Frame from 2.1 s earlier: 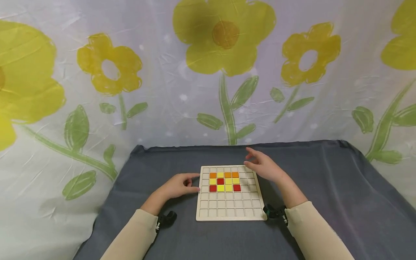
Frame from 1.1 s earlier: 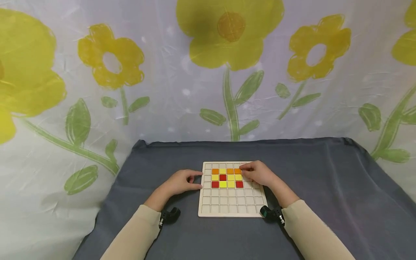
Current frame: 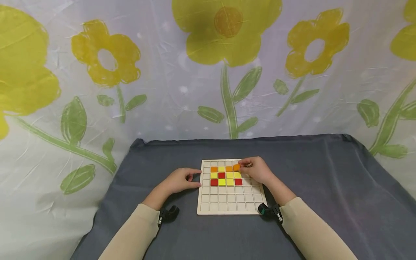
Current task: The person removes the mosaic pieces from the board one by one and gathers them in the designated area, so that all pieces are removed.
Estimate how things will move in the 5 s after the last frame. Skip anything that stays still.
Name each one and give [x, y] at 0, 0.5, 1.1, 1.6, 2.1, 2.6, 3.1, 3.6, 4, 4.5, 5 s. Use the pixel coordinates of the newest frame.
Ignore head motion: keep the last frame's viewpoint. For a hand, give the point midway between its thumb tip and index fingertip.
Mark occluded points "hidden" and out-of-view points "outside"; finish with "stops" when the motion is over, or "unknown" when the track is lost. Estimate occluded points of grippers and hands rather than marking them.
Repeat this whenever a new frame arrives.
orange square mosaic tile: [237, 168] [238, 164] [249, 155] [258, 153] [264, 155] [265, 161] [265, 165] stops
right hand: [233, 166] [235, 162] [246, 154] [255, 152] [260, 155] [261, 159] [261, 163] [261, 166] [261, 164] [258, 157] [249, 156]

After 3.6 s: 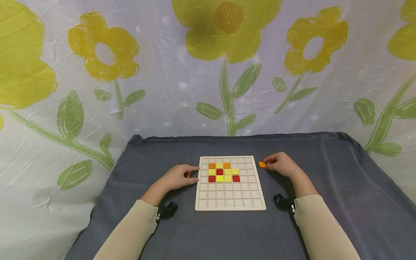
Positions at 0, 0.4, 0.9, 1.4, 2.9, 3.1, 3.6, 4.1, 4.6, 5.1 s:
orange square mosaic tile: [227, 165] [227, 165] [227, 165] [227, 165] [227, 165] [227, 166] [227, 165] [226, 165] [227, 164] [236, 157]
right hand: [258, 163] [259, 161] [255, 155] [247, 154] [223, 165] [223, 166] [223, 165] [222, 164] [224, 163] [233, 156]

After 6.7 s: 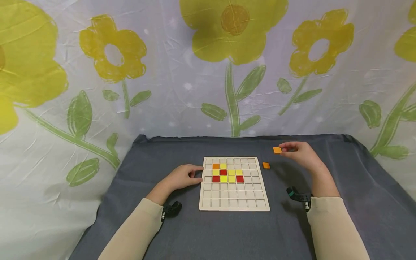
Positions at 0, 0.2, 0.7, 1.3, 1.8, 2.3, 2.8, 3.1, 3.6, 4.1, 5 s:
orange square mosaic tile: [277, 150] [277, 154] [278, 162] [277, 165] stops
right hand: [273, 150] [273, 153] [274, 161] [274, 164] [270, 148] [254, 145] [235, 150] [228, 151] [220, 161] [220, 166] [219, 166]

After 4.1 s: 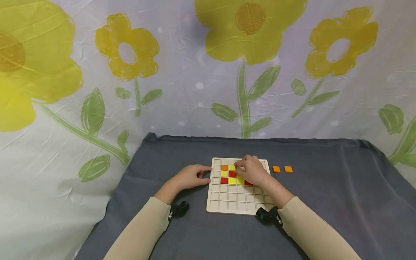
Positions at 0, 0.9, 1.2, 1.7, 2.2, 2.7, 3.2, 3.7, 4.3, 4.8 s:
yellow square mosaic tile: [232, 168] [232, 167] [234, 164] [246, 156] [269, 148] [285, 148] [299, 152] [304, 161] [302, 169] [302, 169]
right hand: [229, 167] [228, 167] [230, 165] [244, 155] [266, 148] [281, 147] [293, 151] [300, 160] [298, 169] [299, 165]

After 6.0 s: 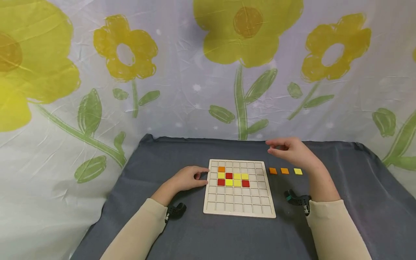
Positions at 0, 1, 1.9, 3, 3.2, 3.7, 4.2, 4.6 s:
orange square mosaic tile: [222, 170] [222, 170] [221, 170] [226, 167] [230, 168] [245, 158] [261, 152] [276, 149]
right hand: [260, 147] [223, 163] [218, 170] [223, 167] [226, 167] [242, 157] [257, 152] [271, 149]

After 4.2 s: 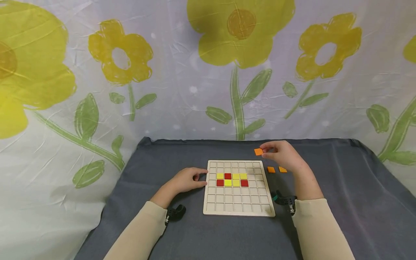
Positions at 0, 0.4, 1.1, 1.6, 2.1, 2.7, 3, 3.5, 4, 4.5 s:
orange square mosaic tile: [259, 152] [273, 148] [296, 150] [307, 161] [309, 168] stops
right hand: [255, 151] [269, 148] [290, 150] [303, 160] [307, 167] [304, 161] [294, 151] [274, 148] [256, 153] [244, 163]

